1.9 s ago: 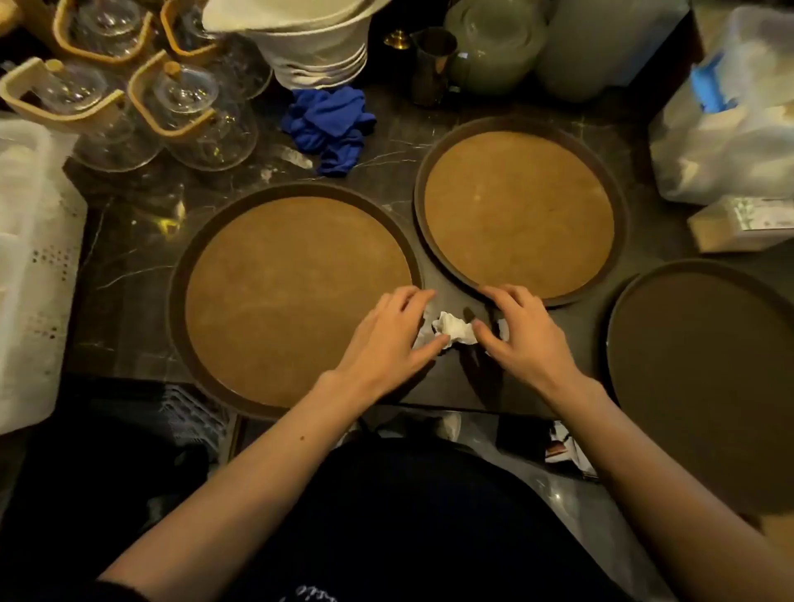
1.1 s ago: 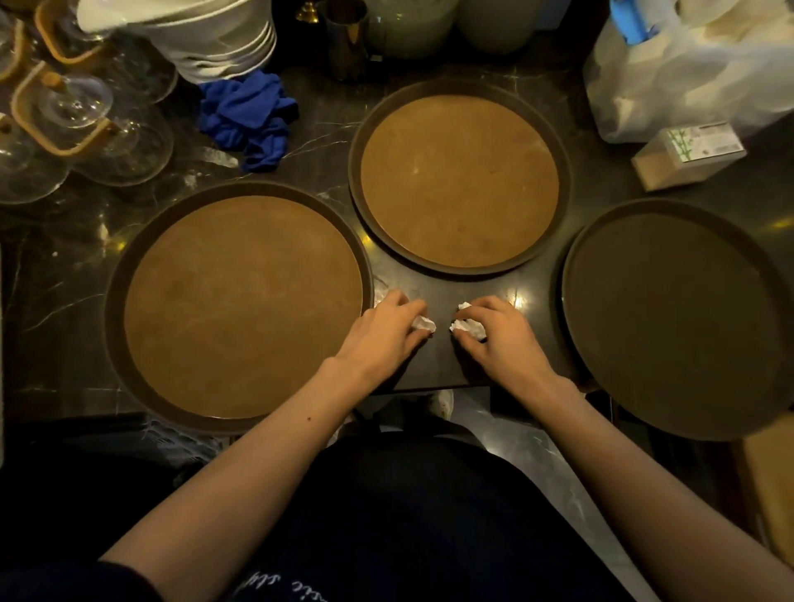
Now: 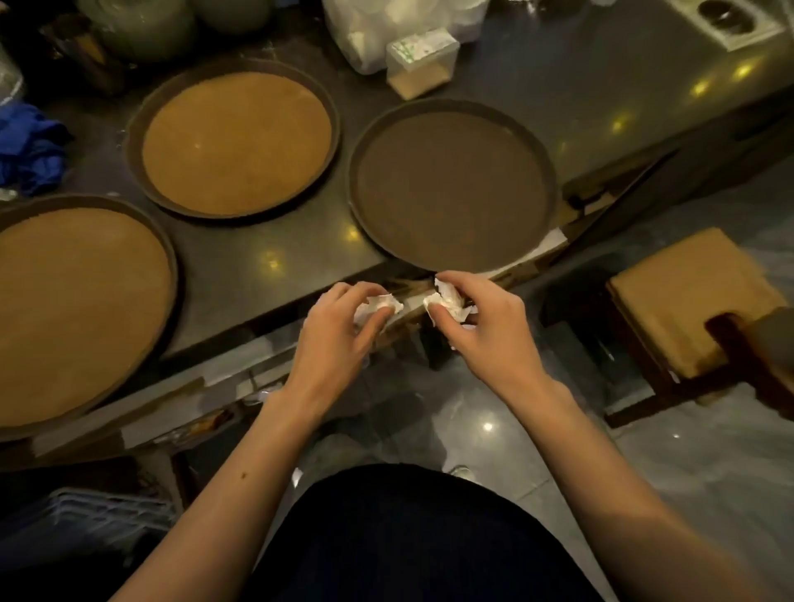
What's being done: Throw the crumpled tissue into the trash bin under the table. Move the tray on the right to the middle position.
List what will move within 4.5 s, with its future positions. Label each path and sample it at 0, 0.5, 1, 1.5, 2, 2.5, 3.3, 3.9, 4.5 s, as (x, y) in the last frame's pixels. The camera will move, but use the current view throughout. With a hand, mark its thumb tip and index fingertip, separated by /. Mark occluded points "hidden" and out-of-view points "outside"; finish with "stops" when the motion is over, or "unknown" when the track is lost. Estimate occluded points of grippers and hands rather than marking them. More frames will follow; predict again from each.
crumpled white tissue: (378, 308) (513, 335) (492, 323) (483, 327) (470, 327) (472, 331) hidden hidden hidden
crumpled white tissue: (448, 303) (574, 326) (535, 319) (519, 314) (505, 313) (505, 308) hidden hidden hidden
left hand: (397, 309)/(395, 297) (524, 330)/(517, 323) (495, 321)/(490, 318) (483, 319)/(473, 323) (468, 317)/(458, 321) (468, 320)/(461, 325) (511, 310)/(497, 301) (571, 312)/(541, 289) (444, 204)/(419, 179)
right hand: (442, 306)/(446, 277) (563, 327)/(565, 304) (525, 320)/(532, 305) (514, 317)/(519, 306) (499, 317)/(502, 310) (503, 319)/(505, 309) (525, 305)/(522, 286) (579, 284)/(574, 250) (513, 193)/(521, 150)

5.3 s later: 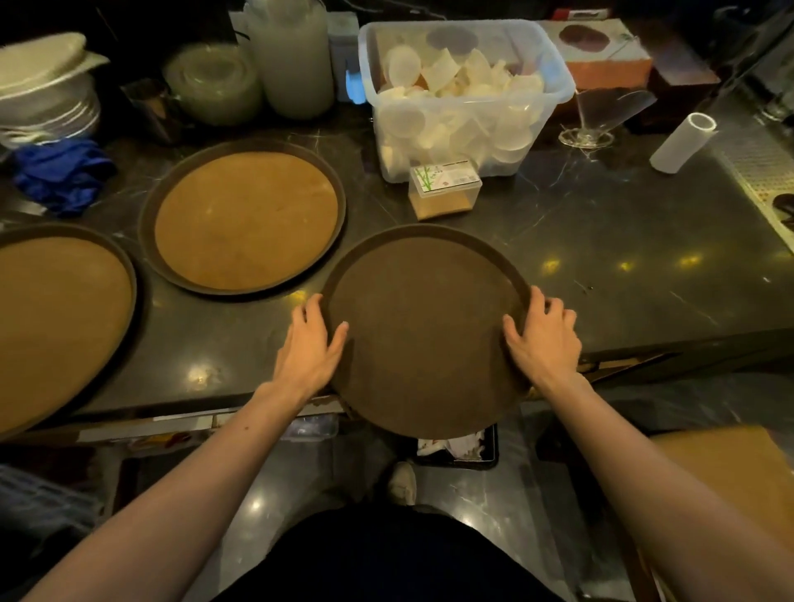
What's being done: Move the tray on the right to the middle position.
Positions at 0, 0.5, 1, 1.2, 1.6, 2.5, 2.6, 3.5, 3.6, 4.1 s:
dark brown round tray: (428, 330) (420, 338) (379, 326) (335, 316) (268, 292) (274, 243) (275, 241) (279, 246) stops
left hand: (345, 322)/(317, 295) (328, 321)/(299, 305) (269, 315)/(244, 295) (216, 312)/(185, 292) (121, 293)/(85, 273) (140, 228)/(124, 214) (139, 223)/(129, 209) (147, 229)/(142, 210) (145, 231)/(140, 211) (151, 224)/(137, 205)
right hand: (506, 316)/(537, 291) (508, 320)/(534, 315) (472, 301)/(495, 294) (421, 285)/(444, 276) (337, 255)/(366, 245) (326, 200)/(354, 191) (324, 200)/(353, 191) (326, 202)/(350, 189) (328, 201)/(347, 189) (333, 197)/(348, 188)

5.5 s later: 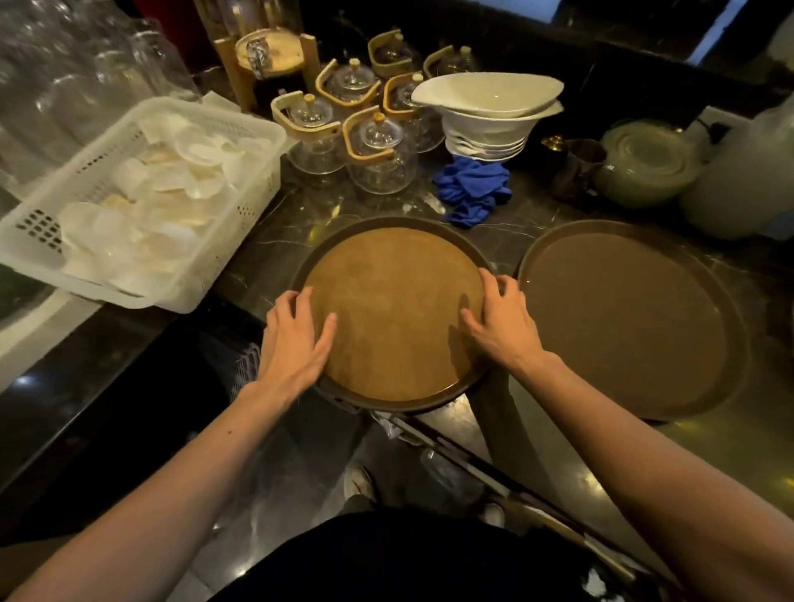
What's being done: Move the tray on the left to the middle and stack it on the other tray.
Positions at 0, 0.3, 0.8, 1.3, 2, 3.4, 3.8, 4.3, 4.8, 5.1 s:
round tray with tan liner: (395, 313) (395, 313) (391, 314) (395, 324) (560, 324) (616, 322) (615, 318) (615, 319) (612, 321) (623, 304)
left hand: (333, 313)/(307, 286) (323, 301)/(299, 275) (333, 295)/(291, 265) (333, 295)/(290, 264) (510, 280)/(466, 239) (532, 266)/(536, 248) (536, 261)/(536, 238) (556, 256)/(531, 252) (555, 258)/(526, 253) (558, 242)/(528, 236)
right hand: (462, 310)/(483, 269) (459, 318)/(486, 282) (465, 325)/(500, 300) (470, 330)/(514, 303) (661, 341)/(710, 329) (741, 361)/(756, 353) (741, 357)/(755, 350) (736, 343)/(736, 361) (729, 342)/(736, 364) (756, 328)/(754, 344)

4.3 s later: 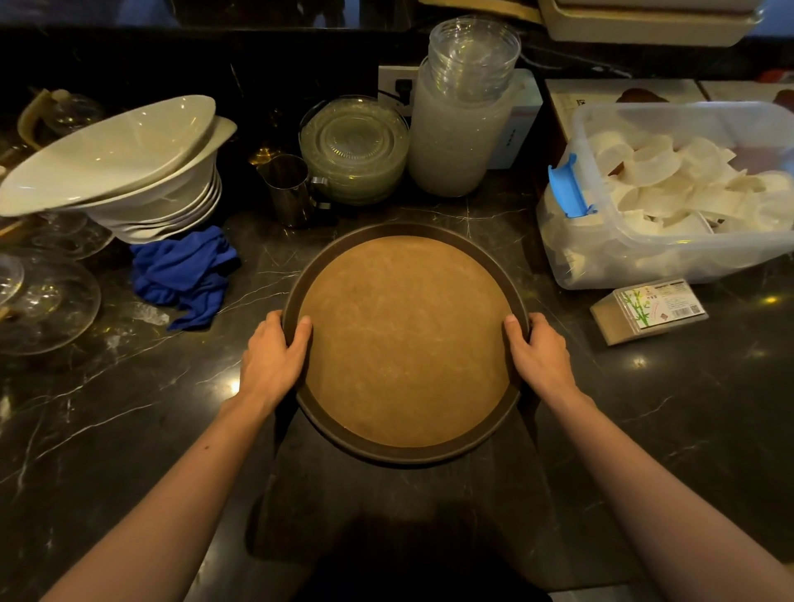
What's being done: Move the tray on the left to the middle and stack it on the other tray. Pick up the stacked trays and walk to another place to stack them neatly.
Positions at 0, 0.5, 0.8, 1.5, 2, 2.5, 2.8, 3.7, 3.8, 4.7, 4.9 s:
round tray with tan liner: (406, 341) (405, 344) (400, 333) (355, 368) (323, 413) (254, 565) outside hidden hidden hidden hidden
left hand: (310, 318)/(290, 316) (311, 320)/(286, 321) (297, 311)/(268, 311) (192, 355)/(176, 325) (104, 434)/(90, 392) outside unknown
right hand: (507, 314)/(518, 319) (503, 315)/(520, 321) (512, 300)/(520, 307) (521, 334)/(512, 323) (501, 340)/(501, 320) (402, 364)/(395, 339) (185, 566)/(165, 536) unknown

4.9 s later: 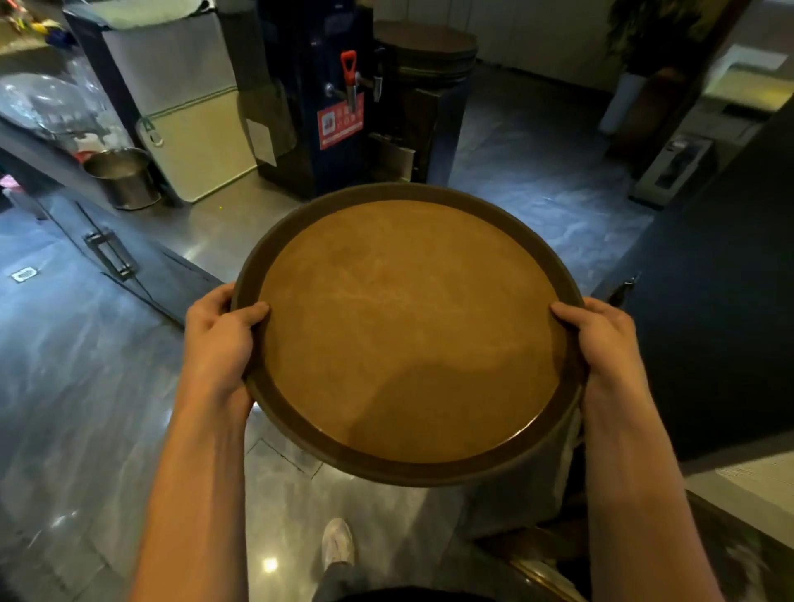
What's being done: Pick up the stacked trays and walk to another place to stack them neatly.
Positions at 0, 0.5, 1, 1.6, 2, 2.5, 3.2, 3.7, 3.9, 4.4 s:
round tray with tan liner: (408, 331) (415, 203) (473, 129) (471, 49) (463, 35) (447, 30) (433, 40) (428, 45) (427, 45) (432, 35)
left hand: (260, 295)/(263, 271) (317, 171)/(317, 158) (394, 103)/(392, 94) (408, 21)/(408, 15) (408, 18)/(404, 16) (404, 21)/(405, 16) (390, 35)/(392, 31) (383, 38)/(372, 36) (387, 35)/(374, 32) (409, 17)/(388, 15)
right hand: (550, 291)/(547, 284) (521, 191)/(520, 184) (552, 111)/(552, 109) (533, 35)/(531, 37) (508, 14)/(506, 14) (476, 13)/(473, 11) (461, 25)/(460, 20) (457, 28)/(456, 19) (457, 28)/(454, 20) (463, 22)/(464, 19)

